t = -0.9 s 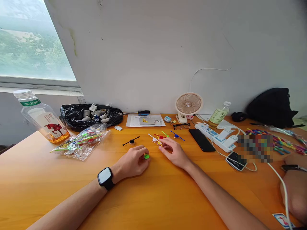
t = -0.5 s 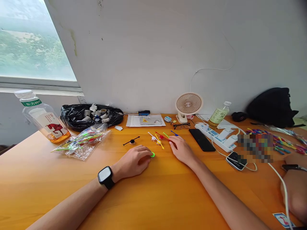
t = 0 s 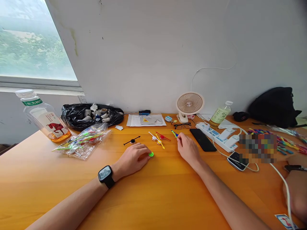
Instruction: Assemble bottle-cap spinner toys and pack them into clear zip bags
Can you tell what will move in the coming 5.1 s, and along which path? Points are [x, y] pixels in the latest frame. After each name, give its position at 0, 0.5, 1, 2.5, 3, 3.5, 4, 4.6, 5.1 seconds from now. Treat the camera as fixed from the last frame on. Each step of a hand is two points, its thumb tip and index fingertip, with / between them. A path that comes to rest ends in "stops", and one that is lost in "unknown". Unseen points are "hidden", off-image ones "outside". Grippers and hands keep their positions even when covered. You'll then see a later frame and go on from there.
black bottle-cap spinner: [132, 141] [132, 141] [132, 141] [132, 141] [133, 140] [139, 138] hidden hidden hidden
yellow bottle-cap spinner: [160, 142] [160, 142] [160, 142] [160, 142] [160, 142] [159, 141] [155, 141] [154, 143] [152, 149]
white bottle-cap spinner: [154, 138] [154, 138] [154, 138] [154, 138] [154, 138] [154, 138] [151, 138] [150, 140] [148, 147]
red bottle-cap spinner: [162, 137] [162, 137] [162, 137] [162, 137] [162, 137] [159, 135] [155, 135] [154, 138] [153, 146]
blue bottle-cap spinner: [177, 135] [177, 135] [177, 135] [177, 135] [175, 136] [167, 136] [158, 136] [156, 139] [156, 144]
left hand: [149, 156]/[153, 155] [150, 153]/[154, 150] [149, 154]/[156, 154] [135, 139]/[137, 136] [139, 139]/[139, 135] [143, 138]/[143, 133] [145, 135]/[146, 131] [147, 138]/[147, 131] [155, 164]/[156, 135]
right hand: [179, 139]/[177, 141] [157, 152]/[154, 151] [159, 154]/[156, 157] [181, 132]/[181, 134] [173, 138]/[171, 132] [160, 143]/[155, 136] [160, 138]/[154, 133] [158, 141]/[153, 135] [150, 157]/[150, 140]

